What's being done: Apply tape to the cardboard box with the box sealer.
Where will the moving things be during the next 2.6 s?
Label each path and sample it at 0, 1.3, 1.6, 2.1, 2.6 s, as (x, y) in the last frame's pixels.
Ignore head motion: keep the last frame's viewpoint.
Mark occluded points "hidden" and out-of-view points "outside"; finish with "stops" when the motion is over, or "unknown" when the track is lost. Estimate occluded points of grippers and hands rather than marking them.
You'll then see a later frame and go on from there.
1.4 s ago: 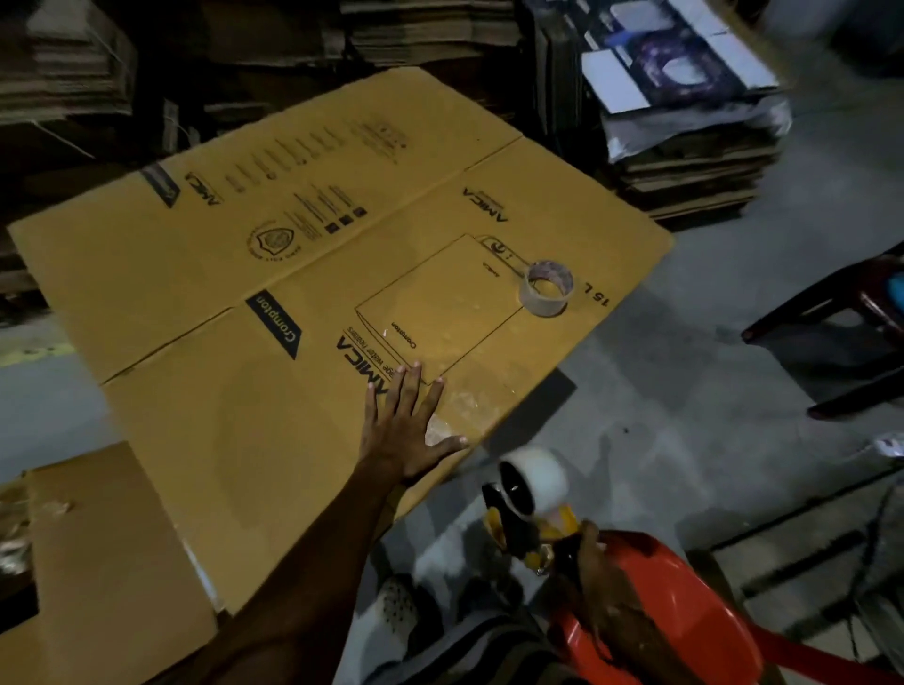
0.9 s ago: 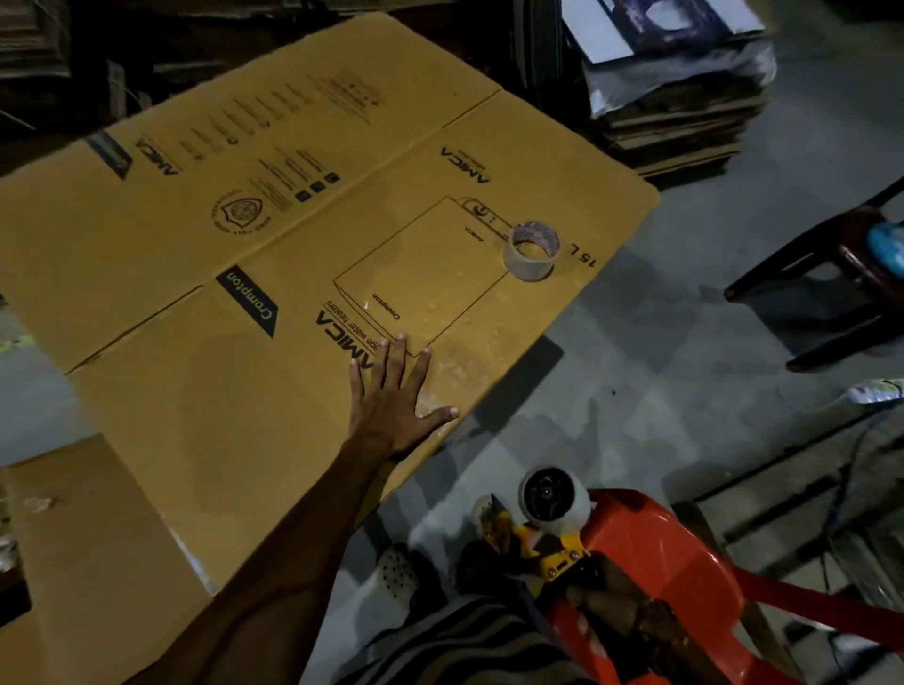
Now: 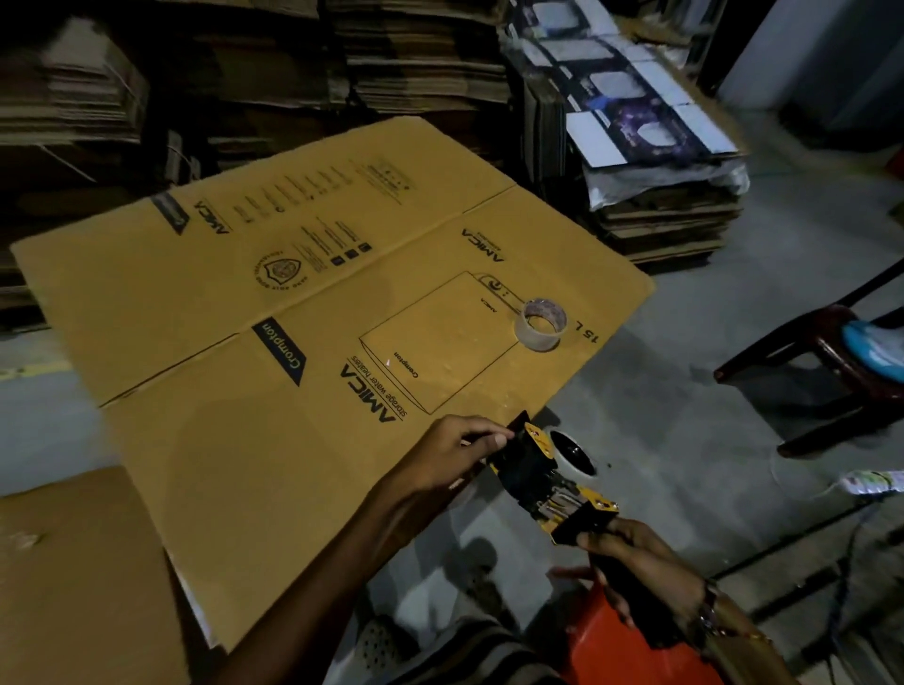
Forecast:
yellow and black tape dispenser: hidden (464, 293) (439, 282) (429, 286) (430, 285)

